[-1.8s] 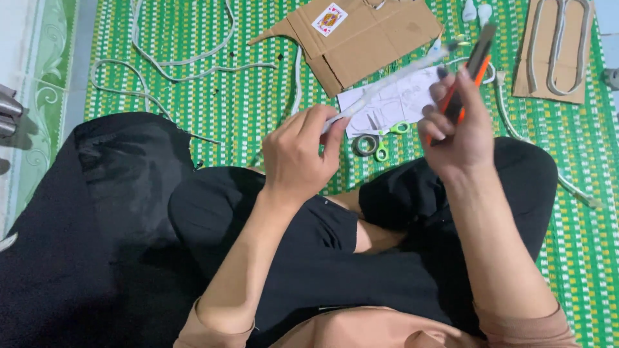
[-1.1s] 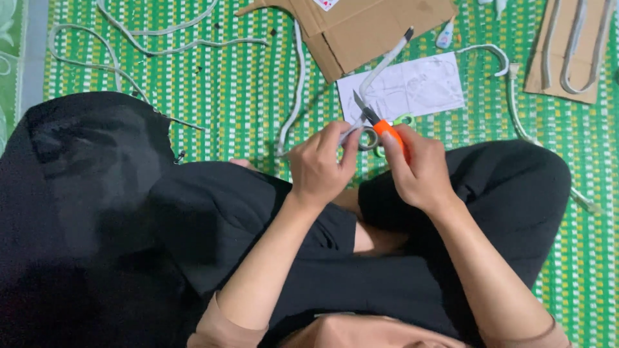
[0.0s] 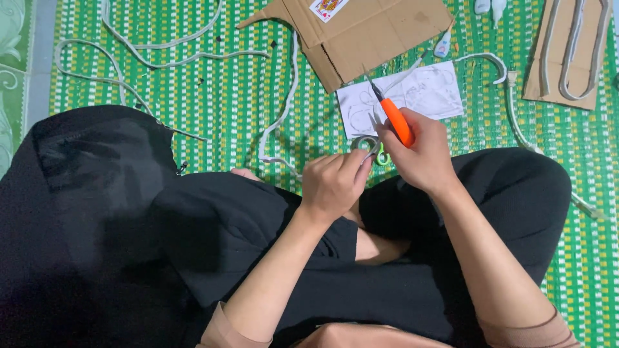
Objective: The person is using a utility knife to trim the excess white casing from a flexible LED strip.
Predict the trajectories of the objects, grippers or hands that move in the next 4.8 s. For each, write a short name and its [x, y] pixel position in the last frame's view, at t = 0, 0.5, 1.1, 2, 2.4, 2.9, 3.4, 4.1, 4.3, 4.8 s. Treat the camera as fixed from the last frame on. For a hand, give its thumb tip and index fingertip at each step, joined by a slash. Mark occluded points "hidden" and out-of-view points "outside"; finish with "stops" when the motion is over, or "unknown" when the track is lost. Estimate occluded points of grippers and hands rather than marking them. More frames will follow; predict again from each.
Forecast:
orange and black utility knife: [394, 116] [376, 130] [420, 125] [418, 98] [438, 91] [435, 80] [433, 75] [385, 144] [384, 138] [386, 135]
long white strip with dark tip: [371, 151] [358, 146] [365, 141] [366, 171] [376, 136] [372, 151] [352, 135] [351, 138] stops
left hand: [370, 155]/[364, 156] [358, 147]/[352, 150] [370, 145]/[358, 147] [375, 147]/[371, 177] [374, 135]/[366, 159] [360, 124]/[378, 158] [361, 139]/[362, 153] [357, 136]/[350, 161] [357, 136]/[351, 160] [360, 143]/[351, 164]
right hand: [385, 130]/[385, 137] [376, 148]/[376, 143] [395, 126]/[396, 140] [382, 120]/[394, 112] [384, 109]/[405, 103] [389, 86]/[408, 89] [433, 77]/[409, 103] [379, 150]/[390, 149] [381, 145]/[390, 146] [378, 142]/[390, 146]

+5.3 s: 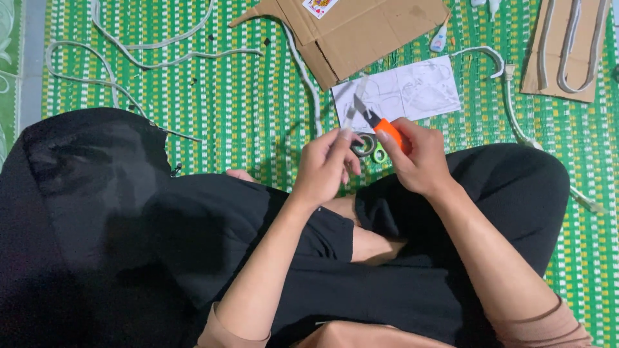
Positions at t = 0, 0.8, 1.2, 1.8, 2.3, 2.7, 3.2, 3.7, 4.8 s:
orange and black utility knife: [386, 130] [388, 133] [380, 141] [375, 141] [379, 132] [383, 128] [390, 116] [394, 142] [398, 109]
long white strip with dark tip: [344, 130] [347, 128] [350, 142] [342, 140] [340, 137] [341, 133] [340, 133] [349, 132] [369, 135]
left hand: [345, 131]/[362, 146] [352, 136]/[361, 152] [353, 140]/[357, 153] [349, 140]/[343, 154] [335, 143]/[337, 143] [331, 144]/[331, 143] [332, 143]/[332, 145] [340, 144]/[340, 143] [366, 146]/[361, 146]
right hand: [379, 134]/[384, 142] [383, 135]/[386, 146] [375, 145]/[379, 151] [368, 146]/[380, 142] [374, 142]/[392, 142] [377, 137]/[397, 138] [382, 122]/[401, 129] [406, 112]/[378, 139] [375, 114]/[377, 124]

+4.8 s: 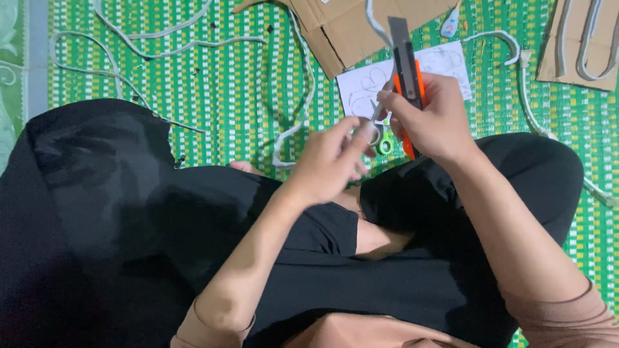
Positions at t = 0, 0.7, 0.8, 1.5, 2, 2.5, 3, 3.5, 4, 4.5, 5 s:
orange and black utility knife: [408, 87] [424, 76] [426, 78] [427, 44] [407, 17] [390, 56] [387, 73] [385, 68] [382, 73] [381, 73] [378, 67]
long white strip with dark tip: [376, 116] [374, 131] [376, 134] [382, 110] [375, 77] [357, 69] [355, 78] [352, 77] [351, 82] [349, 81] [348, 77]
left hand: [372, 128]/[368, 128] [369, 132]/[384, 173] [370, 127]/[381, 161] [375, 89]/[401, 116] [364, 56]/[382, 84] [350, 52]/[360, 76] [349, 58]/[360, 75] [345, 58]/[359, 76] [344, 62]/[360, 79] [343, 61]/[359, 79] [343, 56]/[356, 77]
right hand: [383, 93]/[385, 104] [397, 88]/[396, 104] [400, 88]/[399, 105] [403, 49]/[399, 53] [386, 25]/[382, 32] [399, 54]/[386, 72] [378, 83]/[384, 69] [374, 77]/[381, 65] [373, 81]/[376, 66] [370, 83]/[372, 65] [367, 77]/[369, 54]

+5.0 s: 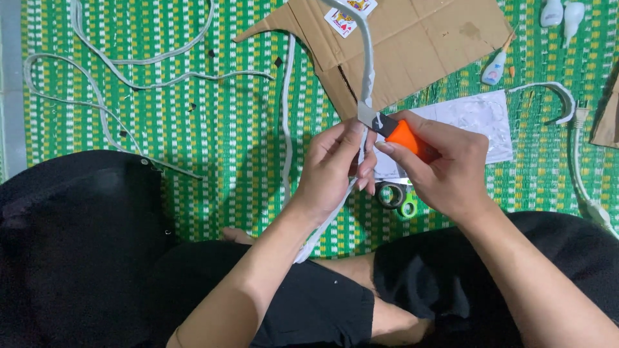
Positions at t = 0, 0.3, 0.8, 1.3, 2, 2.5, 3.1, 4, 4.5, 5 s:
orange and black utility knife: [400, 134] [402, 132] [403, 133] [403, 130] [410, 135] [488, 83] [416, 144] [407, 149] [425, 149] [446, 121]
long white strip with dark tip: [363, 149] [361, 148] [362, 147] [354, 146] [363, 154] [384, 172] [372, 165] [375, 163] [373, 163] [397, 163]
left hand: [358, 125]/[373, 148] [356, 121]/[372, 149] [357, 121]/[372, 149] [349, 117]/[363, 151] [359, 131]/[367, 160] [380, 163]/[381, 196] [371, 150]/[369, 183] [371, 144]/[377, 181] [371, 151]/[366, 184] [391, 154]/[386, 195]
right hand: [385, 144]/[391, 117] [385, 142]/[392, 115] [388, 142]/[396, 115] [385, 142]/[395, 111] [392, 145]/[405, 115] [472, 86]/[466, 86] [411, 143]/[413, 143] [422, 126]/[417, 164] [403, 159]/[415, 147] [407, 143]/[406, 142]

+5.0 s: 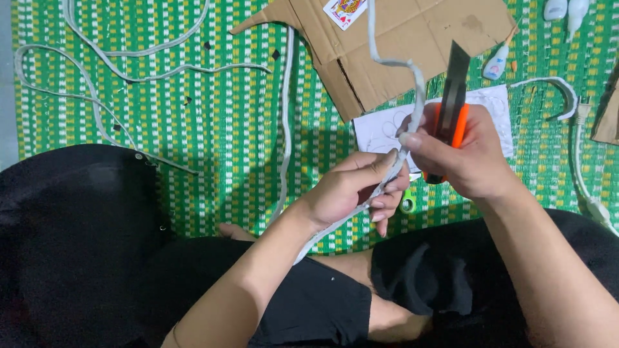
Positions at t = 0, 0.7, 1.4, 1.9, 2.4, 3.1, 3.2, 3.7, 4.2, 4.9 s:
orange and black utility knife: [450, 118] [440, 106] [415, 136] [415, 129] [413, 130] [414, 133] [416, 129] [418, 124] [433, 117] [460, 99]
long white strip with dark tip: [399, 160] [388, 136] [372, 145] [375, 135] [371, 134] [373, 140] [376, 136] [379, 136] [397, 154] [405, 166]
left hand: [394, 152]/[388, 193] [391, 151]/[396, 153] [382, 148]/[379, 162] [382, 146]/[379, 162] [377, 141]/[386, 148] [383, 149]/[391, 142] [383, 150]/[387, 149] [385, 154]/[385, 158] [393, 168]/[389, 164] [395, 160]/[398, 188]
right hand: [410, 141]/[408, 139] [413, 114]/[404, 114] [405, 138]/[413, 141] [401, 132]/[414, 137] [402, 130]/[410, 138] [399, 137]/[412, 142] [402, 133]/[412, 135] [405, 127]/[416, 136] [394, 131]/[401, 139] [434, 102]/[424, 102]

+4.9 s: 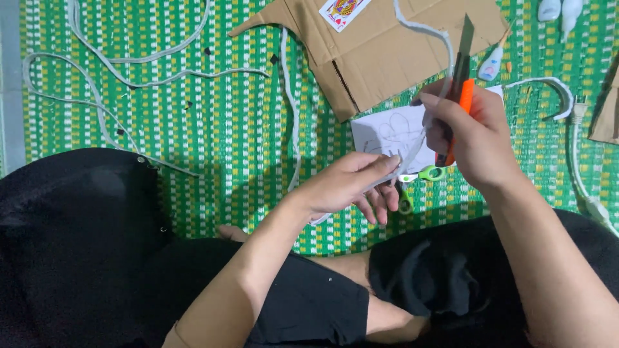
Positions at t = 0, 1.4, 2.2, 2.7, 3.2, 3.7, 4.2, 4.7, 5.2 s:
orange and black utility knife: [458, 97] [451, 92] [402, 137] [397, 140] [423, 108] [400, 129] [402, 126] [407, 124] [407, 124]
long white strip with dark tip: [404, 164] [394, 149] [348, 156] [344, 156] [352, 154] [348, 153] [349, 151] stops
left hand: [394, 159]/[397, 187] [385, 150]/[398, 169] [353, 125]/[361, 142] [352, 126]/[353, 147] [357, 127]/[361, 152] [354, 126]/[360, 144] stops
right hand: [432, 100]/[422, 101] [431, 78]/[422, 95] [393, 131]/[399, 148] [387, 137]/[394, 143] [403, 105]/[419, 119] [391, 126]/[392, 133] [392, 124]/[392, 128] [397, 120]/[396, 123] [397, 120]/[398, 124]

